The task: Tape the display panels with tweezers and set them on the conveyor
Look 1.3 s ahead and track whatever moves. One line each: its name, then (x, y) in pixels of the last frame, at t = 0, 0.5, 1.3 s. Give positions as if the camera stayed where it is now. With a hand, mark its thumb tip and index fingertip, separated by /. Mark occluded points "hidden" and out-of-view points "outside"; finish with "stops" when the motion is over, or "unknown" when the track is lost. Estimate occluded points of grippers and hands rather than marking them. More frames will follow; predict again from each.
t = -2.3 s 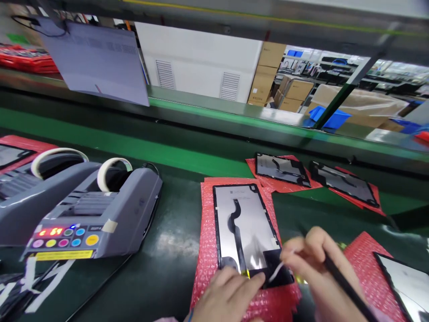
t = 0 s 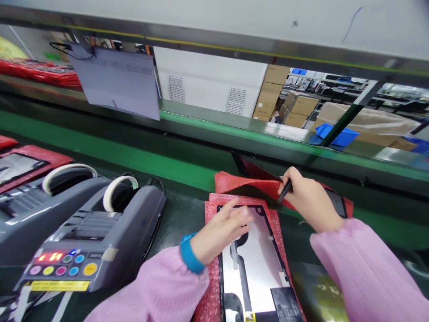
black tweezers: (285, 191) (368, 321) (303, 280)
display panel with red bubble wrap: (261, 176) (283, 265) (250, 269)
left hand: (248, 210)/(246, 200) (259, 249)/(255, 226) unknown
right hand: (283, 192)/(284, 190) (313, 306)/(342, 301) (287, 264)/(304, 270)

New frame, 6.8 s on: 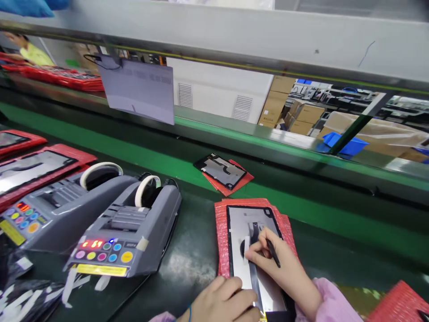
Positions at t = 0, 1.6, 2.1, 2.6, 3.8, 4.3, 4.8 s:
black tweezers: (273, 252) hidden (323, 122) (402, 226) (303, 259) (309, 297) (378, 314)
display panel with red bubble wrap: (257, 258) (257, 258) (257, 258) (224, 240) (243, 231) (250, 251) (255, 260)
display panel with red bubble wrap: (221, 170) (193, 162) (239, 137) outside (293, 244) hidden hidden
white tape strip: (247, 247) hidden hidden (208, 287) (234, 231) (237, 248) (239, 245)
right hand: (247, 252)/(265, 251) (198, 174)/(198, 171) (284, 133)/(309, 127) (389, 247)/(353, 204) (279, 261)/(295, 257) (286, 290)/(304, 291) (342, 287)/(342, 301)

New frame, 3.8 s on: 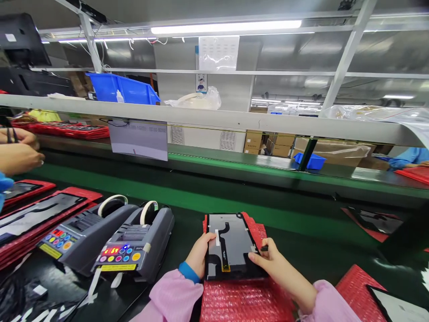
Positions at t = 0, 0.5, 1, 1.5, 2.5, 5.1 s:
black tweezers: (264, 248) (273, 279) (311, 275) (309, 272) (317, 288) hidden
display panel with red bubble wrap: (231, 245) (236, 260) (237, 262) (201, 242) stops
display panel with red bubble wrap: (375, 221) (375, 221) (375, 221) (375, 221) (375, 221) (314, 209)
white tape strip: (218, 238) (220, 252) (221, 249) (189, 235) stops
left hand: (218, 227)/(220, 228) (212, 220)/(213, 217) (211, 229)/(209, 217) (205, 254)/(205, 238) (220, 296)/(231, 273) (281, 274)/(284, 271)
right hand: (247, 251)/(261, 249) (257, 277)/(270, 276) (290, 262)/(294, 275) (293, 256)/(291, 265) (299, 270)/(290, 268) (307, 206)/(307, 208)

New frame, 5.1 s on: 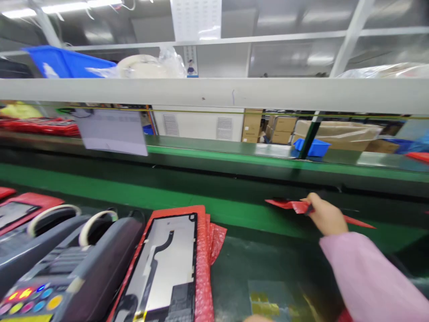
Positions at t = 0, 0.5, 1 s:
display panel with red bubble wrap: (315, 210) outside outside
left hand: (267, 319)/(272, 305) outside/(262, 292) outside/(229, 294)

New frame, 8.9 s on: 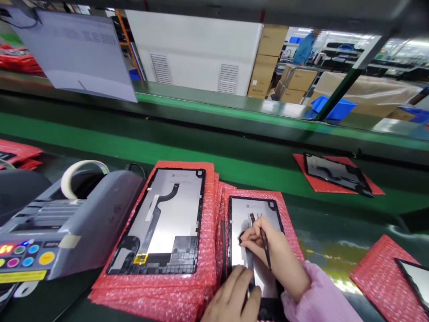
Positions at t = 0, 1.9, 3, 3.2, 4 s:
black tweezers: (265, 248) (330, 196) (361, 294) (321, 265) (362, 279)
display panel with red bubble wrap: (337, 174) (302, 168) (272, 254) (266, 254) (263, 252)
right hand: (243, 241)/(255, 240) (322, 196)/(331, 204) (321, 275)/(335, 280) (297, 258)/(311, 265) (337, 258)/(336, 266)

